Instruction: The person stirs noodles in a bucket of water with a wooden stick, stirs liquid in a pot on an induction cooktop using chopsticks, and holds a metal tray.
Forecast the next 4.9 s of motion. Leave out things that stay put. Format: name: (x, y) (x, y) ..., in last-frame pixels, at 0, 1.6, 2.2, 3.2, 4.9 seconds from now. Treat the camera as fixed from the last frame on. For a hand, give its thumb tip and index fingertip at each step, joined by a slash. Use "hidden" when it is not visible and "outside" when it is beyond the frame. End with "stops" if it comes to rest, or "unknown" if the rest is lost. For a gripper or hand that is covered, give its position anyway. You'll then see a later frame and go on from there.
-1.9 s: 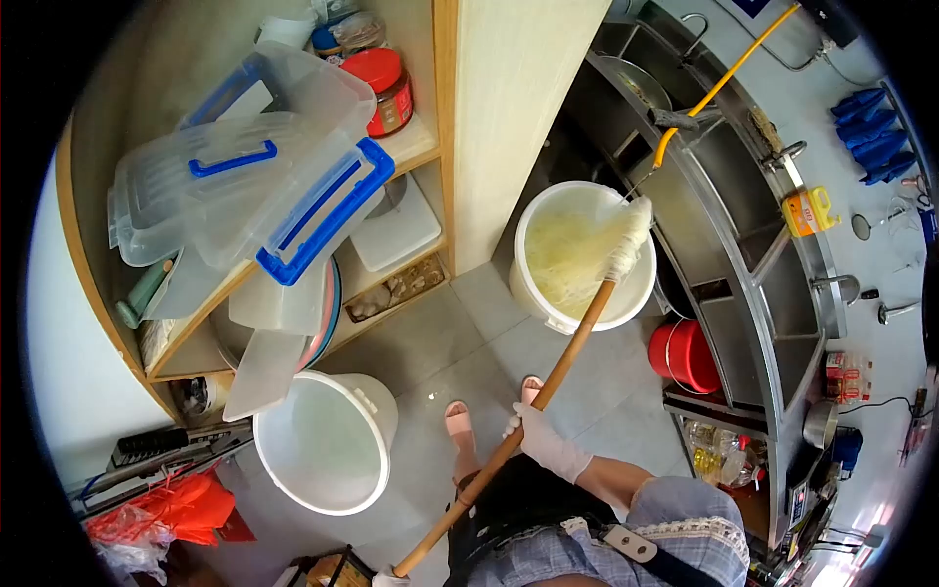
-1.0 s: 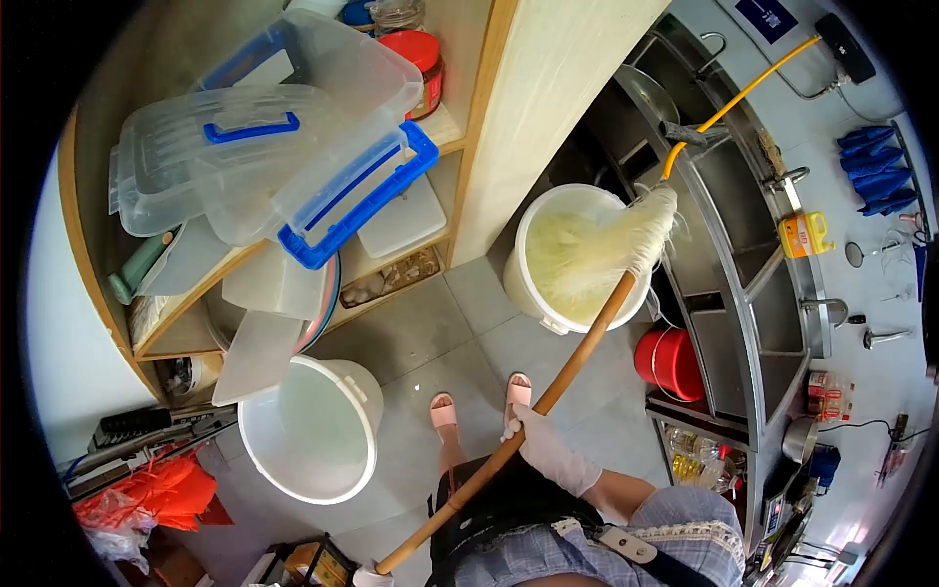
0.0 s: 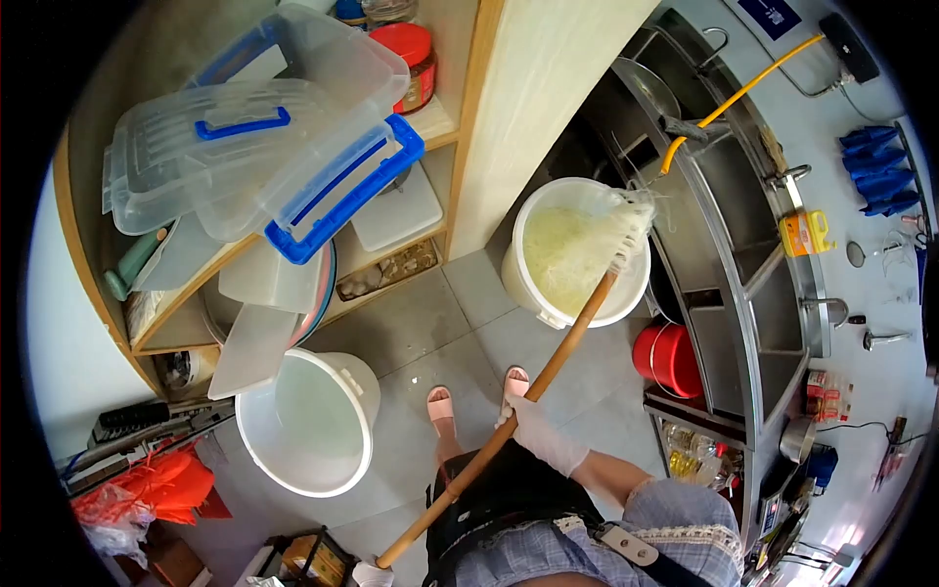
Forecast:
long wooden stick: (525, 402) (610, 309) (544, 335) (514, 385) (573, 319)
pale noodles: (588, 247) (701, 249) (612, 244) (594, 243) (665, 235)
right hand: (509, 394)/(512, 404) (557, 271)/(537, 285) (528, 331)/(524, 338) (497, 386)/(497, 394) (549, 282)/(536, 294)

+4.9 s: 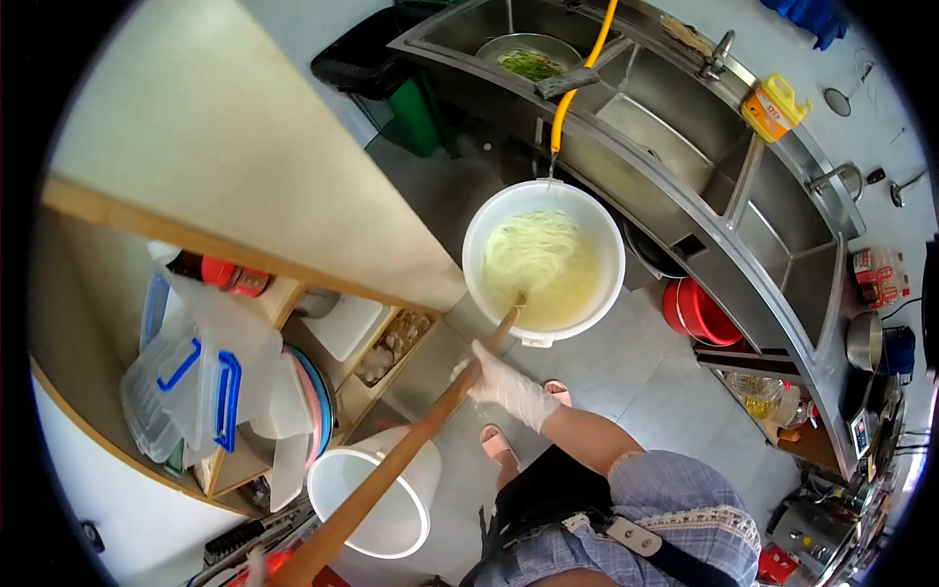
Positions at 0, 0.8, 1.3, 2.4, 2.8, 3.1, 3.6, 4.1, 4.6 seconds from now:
long wooden stick: (448, 402) (506, 397) (516, 411) (499, 432) (439, 419) (423, 419) (496, 374) (492, 387) (507, 393)
pale noodles: (533, 255) (540, 257) (527, 262) (512, 282) (508, 287) (518, 280) (554, 249) (540, 255) (535, 249)
left hand: (278, 546)/(252, 554) (442, 556)/(434, 556) (474, 566)/(466, 568) outside (367, 577)/(362, 581) outside (381, 496)/(381, 499) (404, 539)/(394, 544) (455, 552)/(450, 555)
right hand: (482, 332)/(473, 350) (491, 394)/(493, 402) (495, 413)/(498, 418) (480, 428)/(484, 432) (458, 346)/(462, 354) (434, 361)/(438, 369) (520, 323)/(514, 333) (493, 360)/(496, 366) (492, 382)/(498, 393)

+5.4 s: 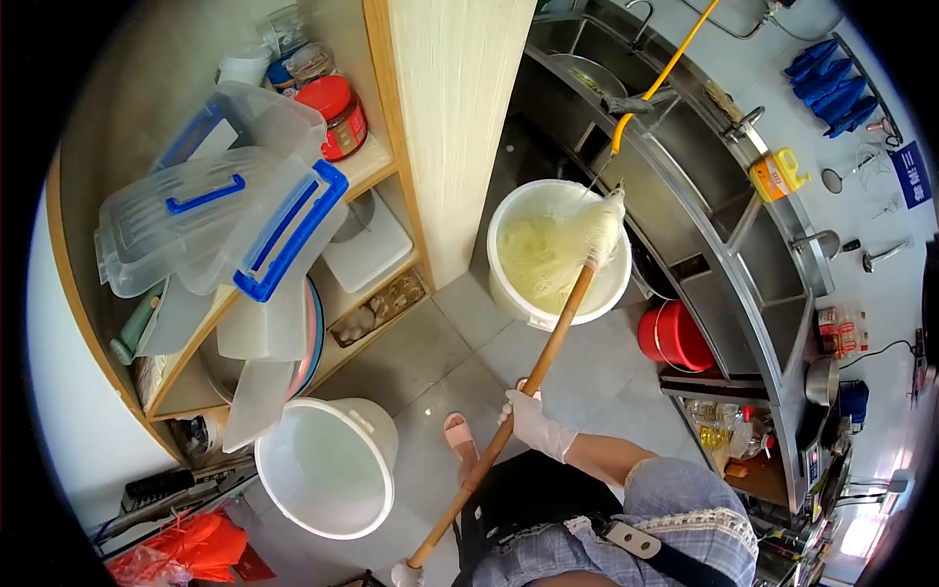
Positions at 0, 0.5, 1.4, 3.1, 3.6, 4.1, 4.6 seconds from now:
long wooden stick: (528, 392) (532, 395) (470, 360) hidden (516, 332) (512, 358) (512, 366)
pale noodles: (569, 247) (564, 245) (579, 241) hidden (576, 230) (561, 233) (551, 237)
left hand: (419, 561)/(414, 561) (423, 570)/(417, 570) (298, 549)/(301, 557) unknown
right hand: (510, 388)/(512, 394) (512, 389)/(514, 397) (570, 353)/(571, 347) unknown

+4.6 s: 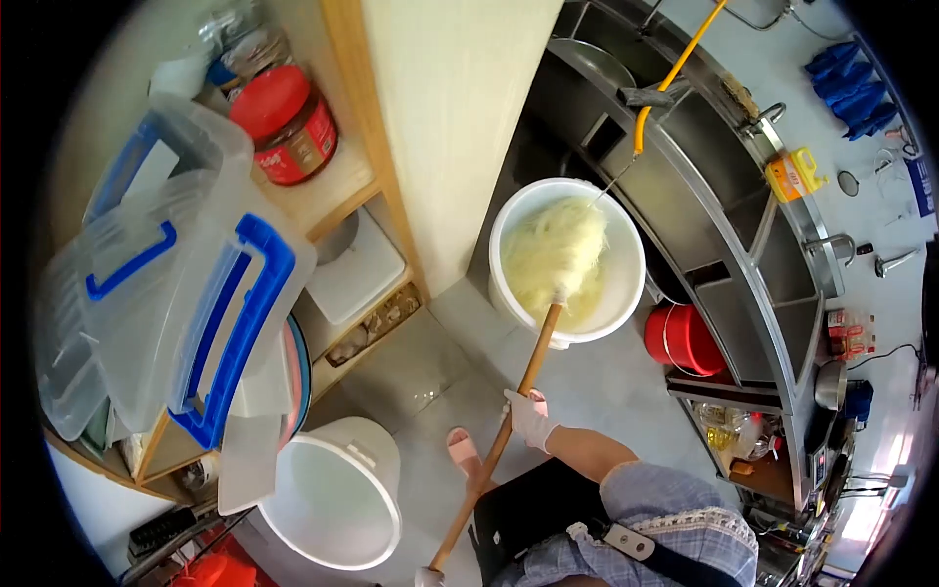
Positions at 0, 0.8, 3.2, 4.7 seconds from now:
long wooden stick: (522, 393) (539, 416) hidden (524, 394)
pale noodles: (562, 248) (580, 253) hidden (564, 248)
left hand: (437, 569)/(436, 570) outside unknown
right hand: (505, 391)/(512, 397) (517, 427)/(519, 432) unknown

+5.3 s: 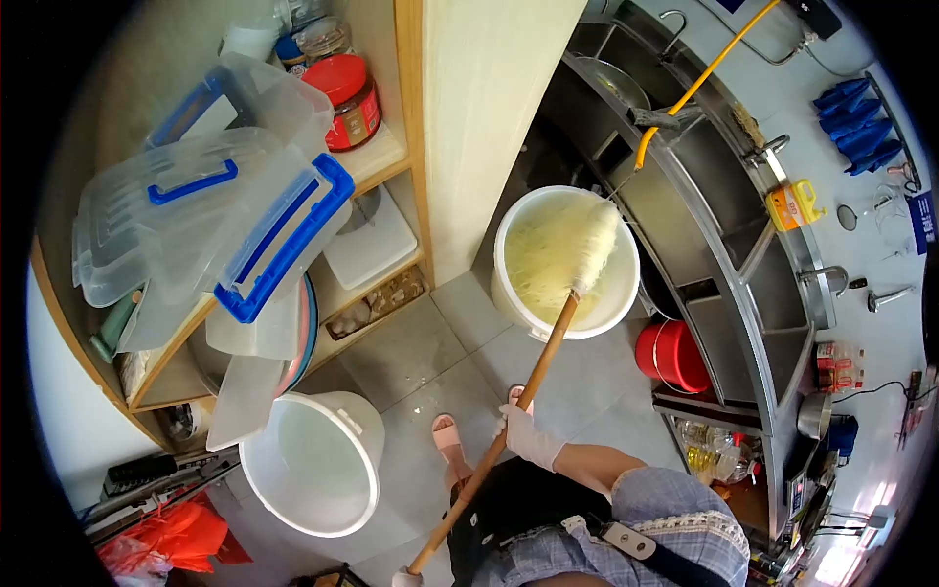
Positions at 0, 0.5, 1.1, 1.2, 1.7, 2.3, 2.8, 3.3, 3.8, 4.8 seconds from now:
long wooden stick: (528, 396) (540, 420) (541, 427) (541, 423) (533, 422) (532, 428) (445, 416) (572, 359) (520, 345) (519, 383)
pale noodles: (572, 251) (587, 251) (589, 244) (582, 247) (568, 254) (565, 255) (573, 266) (677, 245) (601, 246) (566, 254)
left hand: (416, 570)/(412, 570) outside outside outside outside outside outside unknown
right hand: (500, 410)/(507, 413) (511, 428)/(517, 436) (511, 428)/(520, 440) (510, 427)/(519, 438) (510, 425)/(515, 433) (505, 434)/(511, 440) (457, 354)/(459, 363) (533, 301)/(521, 319) (522, 313)/(518, 319) (506, 383)/(509, 390)

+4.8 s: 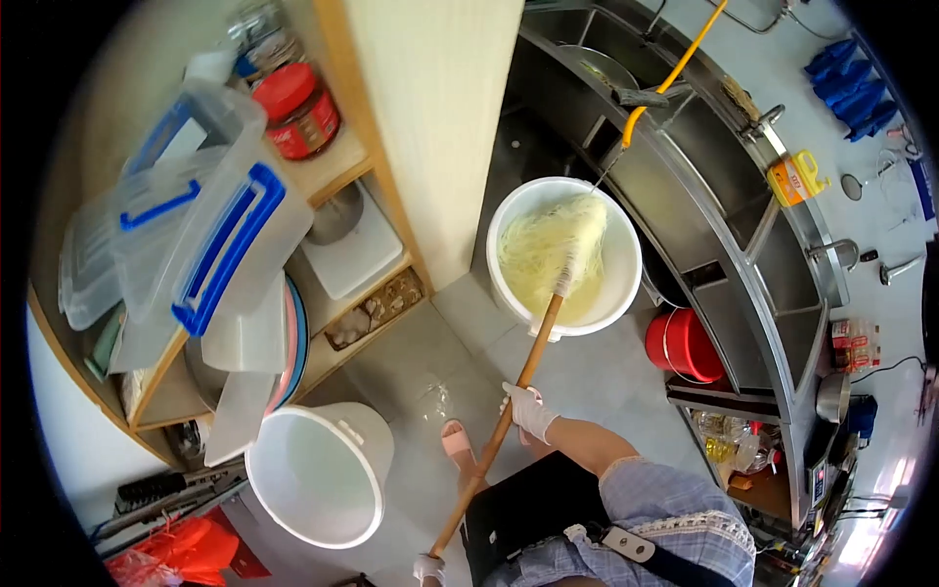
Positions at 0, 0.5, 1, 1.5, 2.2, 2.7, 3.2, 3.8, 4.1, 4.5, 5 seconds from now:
long wooden stick: (521, 384) (520, 417) (516, 422) (519, 426) (523, 383) (527, 342) (502, 371) (522, 377) (530, 396) (533, 416) (528, 419)
pale noodles: (560, 247) (573, 251) (572, 246) (558, 250) (590, 239) (614, 231) (581, 243) (564, 240) (564, 244) (576, 247) (563, 250)
left hand: (442, 559)/(435, 559) (406, 586)/(401, 584) outside outside unknown
right hand: (506, 385)/(509, 393) (498, 421)/(500, 429) (496, 418)/(507, 418) (497, 419)/(502, 424) unknown

